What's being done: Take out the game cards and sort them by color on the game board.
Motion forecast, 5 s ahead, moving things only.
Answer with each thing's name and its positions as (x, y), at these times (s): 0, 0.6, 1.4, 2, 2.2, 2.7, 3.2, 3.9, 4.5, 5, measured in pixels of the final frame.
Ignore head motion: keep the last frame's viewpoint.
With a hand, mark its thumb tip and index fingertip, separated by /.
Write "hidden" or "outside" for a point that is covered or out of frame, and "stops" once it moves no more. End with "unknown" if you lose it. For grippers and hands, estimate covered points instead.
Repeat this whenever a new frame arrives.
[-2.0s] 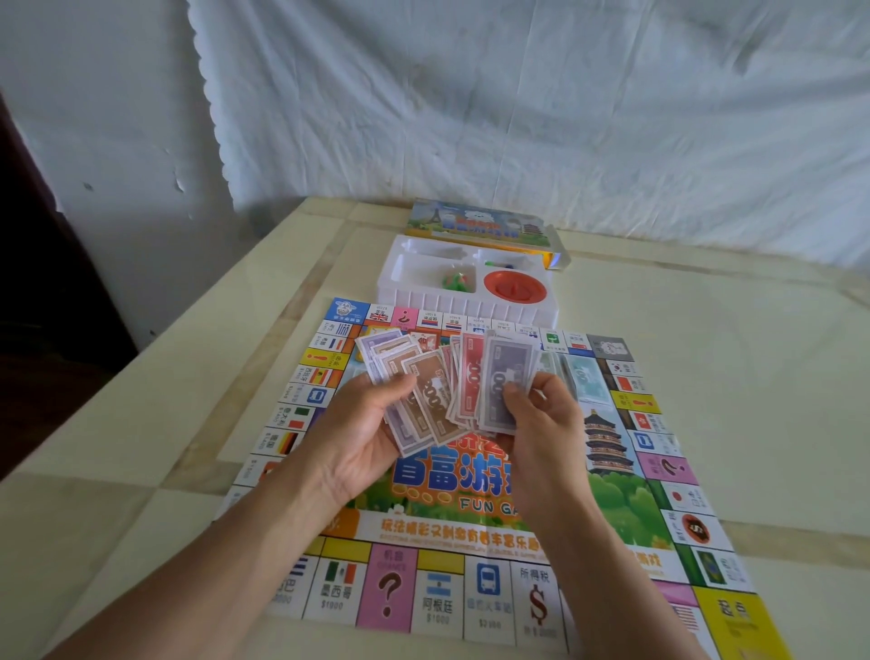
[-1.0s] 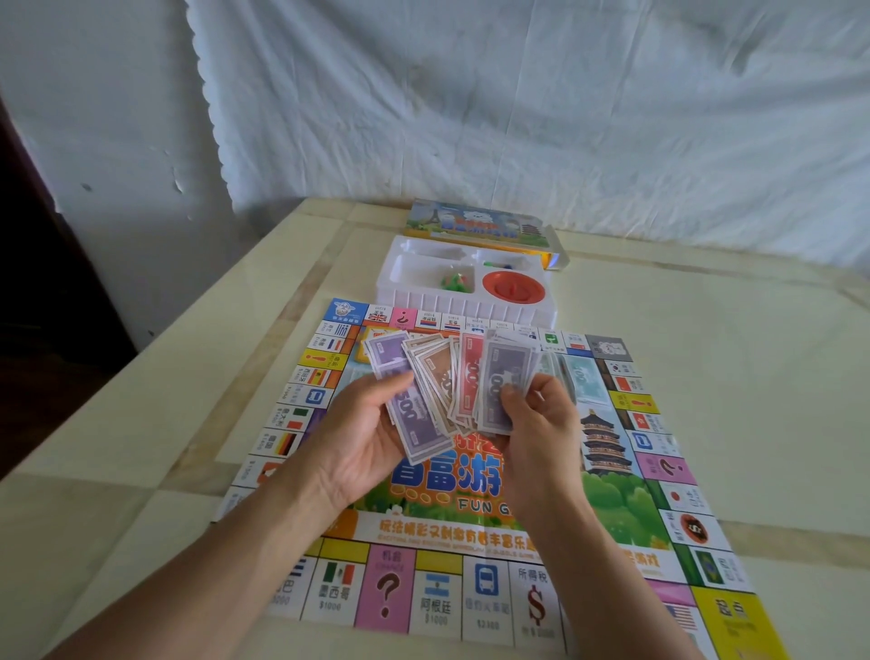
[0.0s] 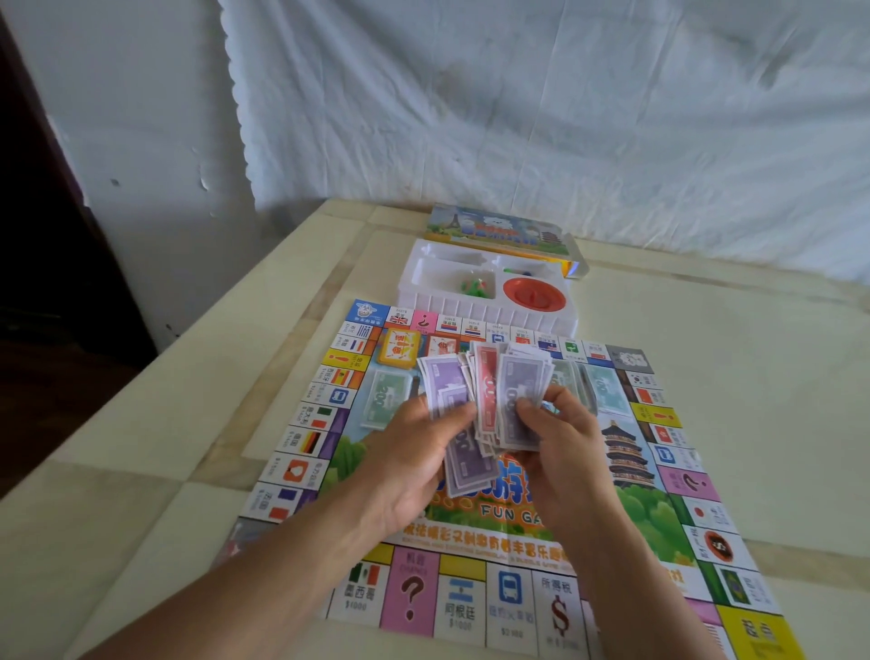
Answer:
purple play money stack: (457, 419) (441, 415) (425, 408) (426, 406) (421, 399) (455, 413) (453, 482) (431, 515) (427, 443) (434, 413)
gray-blue play money stack: (522, 400) (532, 397) (512, 402) (534, 398) (556, 435) (574, 464) (594, 494) stops
brown play money stack: hidden hidden (452, 386) (472, 397) (509, 467) hidden hidden hidden hidden hidden
red play money stack: (487, 389) (497, 387) (475, 390) (499, 389) (524, 444) hidden hidden (557, 493) stops
left hand: (478, 403)/(485, 398) (465, 403)/(457, 390) (461, 404)/(459, 386) (446, 388)/(459, 377) (439, 381)/(455, 370) (477, 385)/(491, 367) (444, 474)/(421, 423) (402, 482)/(439, 469) (430, 401)/(430, 391) (384, 384)/(402, 378)
right hand: (516, 398)/(507, 389) (523, 398)/(518, 392) (503, 400)/(498, 389) (531, 396)/(527, 384) (561, 433)/(551, 410) (537, 452)/(539, 442) (471, 477)/(473, 485) (468, 494)/(459, 509) (459, 425)/(455, 438) (466, 410)/(462, 415)

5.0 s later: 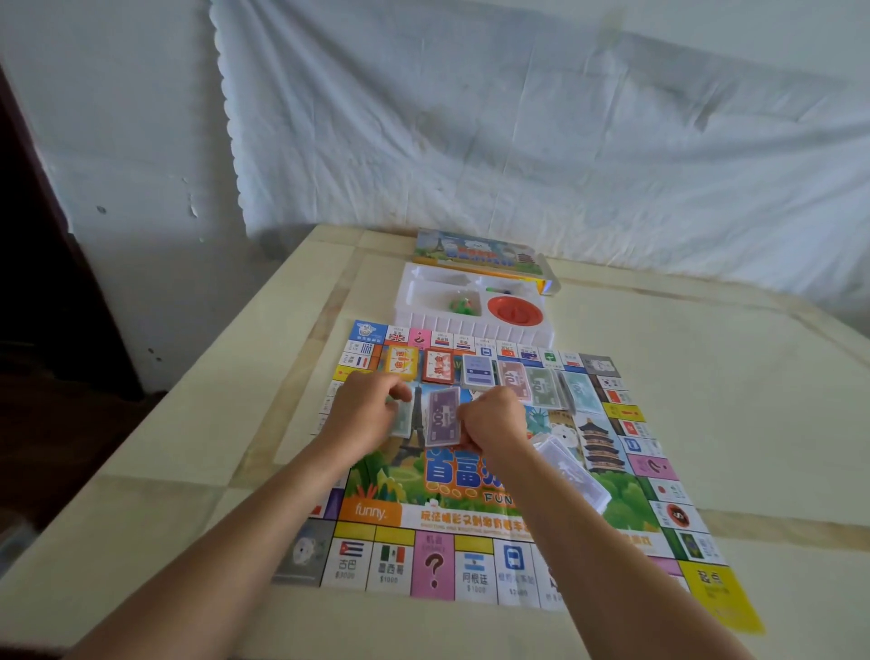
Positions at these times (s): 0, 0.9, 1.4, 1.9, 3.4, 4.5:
gray-blue play money stack: (575, 475) (575, 475) (565, 478) (554, 472) (484, 420) (501, 410)
left hand: (394, 394)/(408, 389) (470, 427)/(486, 425) (534, 501)/(545, 482) (540, 504)/(552, 483) (486, 414)/(495, 410) (487, 423)/(478, 415)
right hand: (465, 414)/(463, 418) (569, 434)/(572, 436) (548, 510)/(567, 486) (550, 506)/(561, 483) (493, 420)/(500, 416) (523, 412)/(512, 401)

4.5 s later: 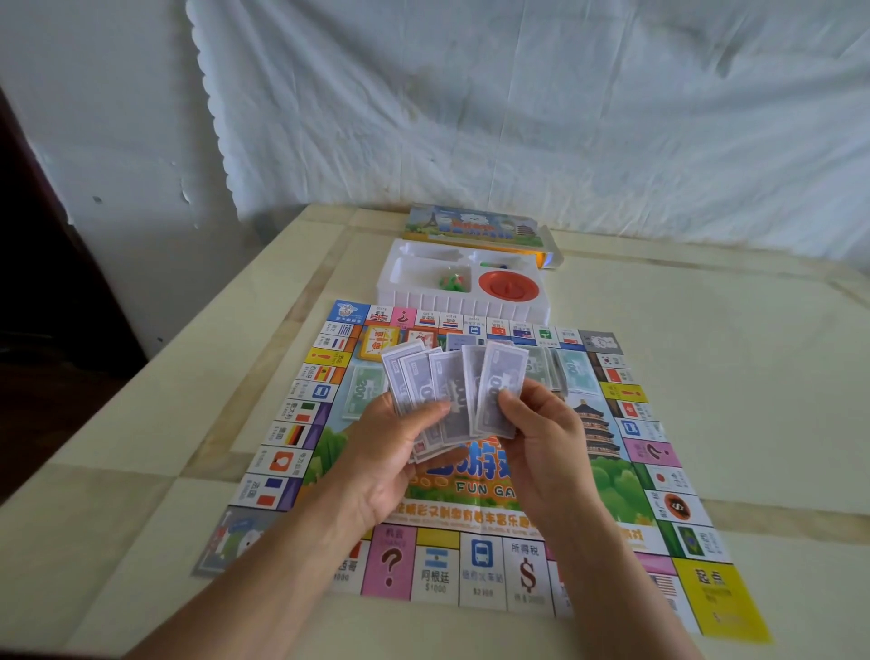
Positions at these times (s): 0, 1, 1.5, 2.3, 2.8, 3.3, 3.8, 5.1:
gray-blue play money stack: (469, 392) (475, 394) (459, 403) (471, 401) (491, 394) (467, 404) (470, 401) (499, 399)
right hand: (496, 393)/(483, 382) (507, 395)/(497, 376) (476, 405)/(471, 411) (485, 409)/(476, 409) (512, 397)/(513, 394) (478, 407)/(473, 409) (479, 405)/(473, 410) (493, 399)/(487, 400)

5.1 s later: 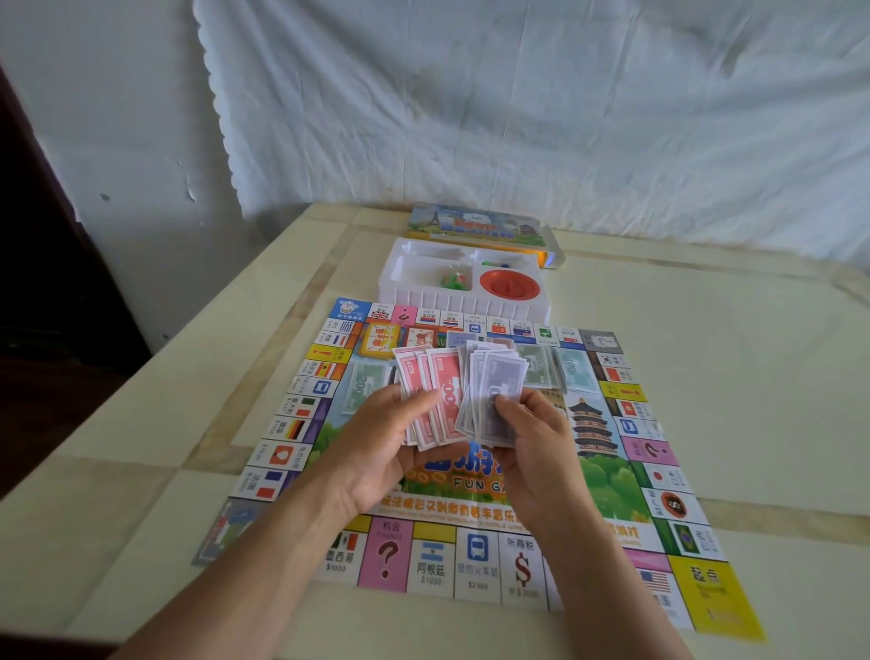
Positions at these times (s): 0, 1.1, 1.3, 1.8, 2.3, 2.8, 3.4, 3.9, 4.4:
gray-blue play money stack: (498, 396) (505, 393) (497, 394) (505, 390) (457, 477) (465, 490) (473, 495) (490, 472) (464, 463)
brown play money stack: hidden (414, 390) (406, 382) (359, 366) hidden hidden hidden hidden hidden
red play money stack: (440, 395) (454, 388) (442, 390) (405, 374) (371, 415) (396, 421) (400, 425) (391, 409) (404, 411)
left hand: (447, 391)/(459, 399) (431, 390)/(457, 378) (449, 393)/(460, 390) (408, 374)/(417, 354) (395, 437)/(411, 413) (415, 435)/(441, 433) (414, 449)/(454, 450) (404, 433)/(431, 433) (441, 433)/(436, 433)
right hand: (491, 396)/(485, 397) (500, 392)/(493, 390) (491, 393)/(481, 390) (515, 388)/(506, 396) (475, 477)/(466, 462) (472, 478)/(488, 480) (491, 501)/(471, 473) (499, 472)/(487, 482) (472, 462)/(462, 463)

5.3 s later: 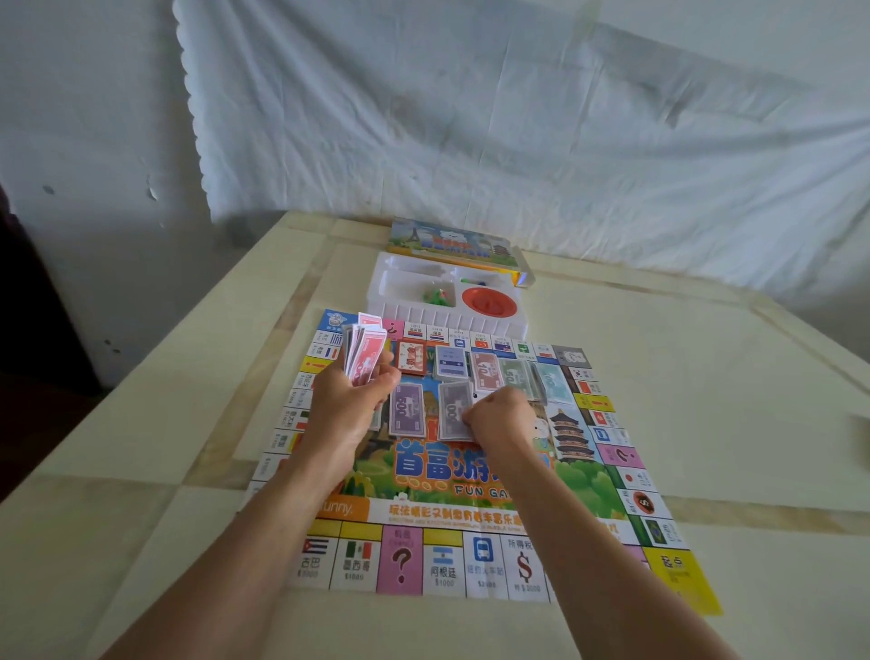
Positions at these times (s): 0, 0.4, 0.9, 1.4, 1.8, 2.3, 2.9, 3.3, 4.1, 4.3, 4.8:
brown play money stack: hidden hidden hidden (429, 392) (445, 393) (437, 390) (448, 392) (448, 389) (430, 383) (405, 374) (443, 394)
red play money stack: (364, 352) (362, 357) (422, 382) (452, 391) (481, 393) (490, 390) (495, 394) (499, 395) (493, 394) (487, 449) (479, 501)
left hand: (394, 367)/(393, 363) (400, 379)/(396, 369) (429, 370)/(455, 371) (451, 394)/(474, 391) (461, 406)/(472, 394) (459, 404)/(454, 399) (441, 384)/(455, 389) (442, 387)/(448, 396) (436, 388)/(444, 376) (418, 374)/(439, 365) (464, 384)/(478, 379)
right hand: (479, 419)/(474, 418) (480, 413)/(472, 414) (463, 374)/(457, 379) (470, 403)/(468, 391) (481, 401)/(472, 385) (485, 398)/(472, 388) (493, 400)/(479, 385) (497, 398)/(483, 384) (490, 404)/(482, 382) (499, 452)/(485, 446) (492, 443)/(484, 432)

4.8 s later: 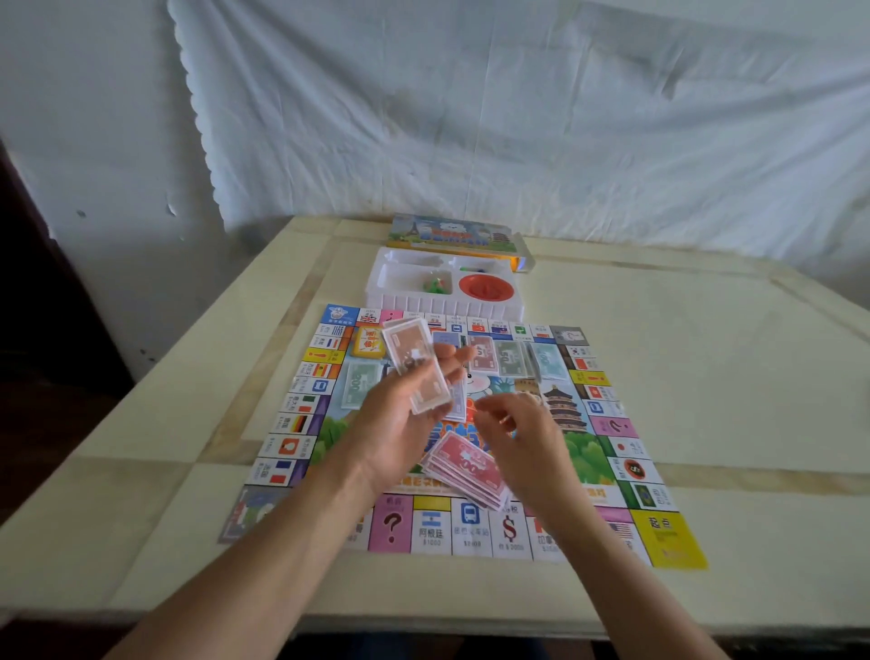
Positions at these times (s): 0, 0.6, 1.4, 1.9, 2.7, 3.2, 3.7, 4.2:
brown play money stack: (417, 366) (542, 407) (534, 426) (531, 398) (489, 396) stops
left hand: (441, 358)/(455, 352) (507, 392)/(510, 362) (510, 413)/(537, 404) (508, 390)/(508, 364) (402, 372)/(409, 352) (402, 377)/(409, 358) (462, 466)/(470, 418) (454, 482)/(470, 447)
right hand: (474, 413)/(469, 404) (559, 407)/(562, 413) (546, 438)/(544, 433) (534, 411)/(524, 426) (504, 403)/(508, 402) (516, 407)/(510, 406) (475, 479)/(493, 460) (477, 502)/(477, 457)

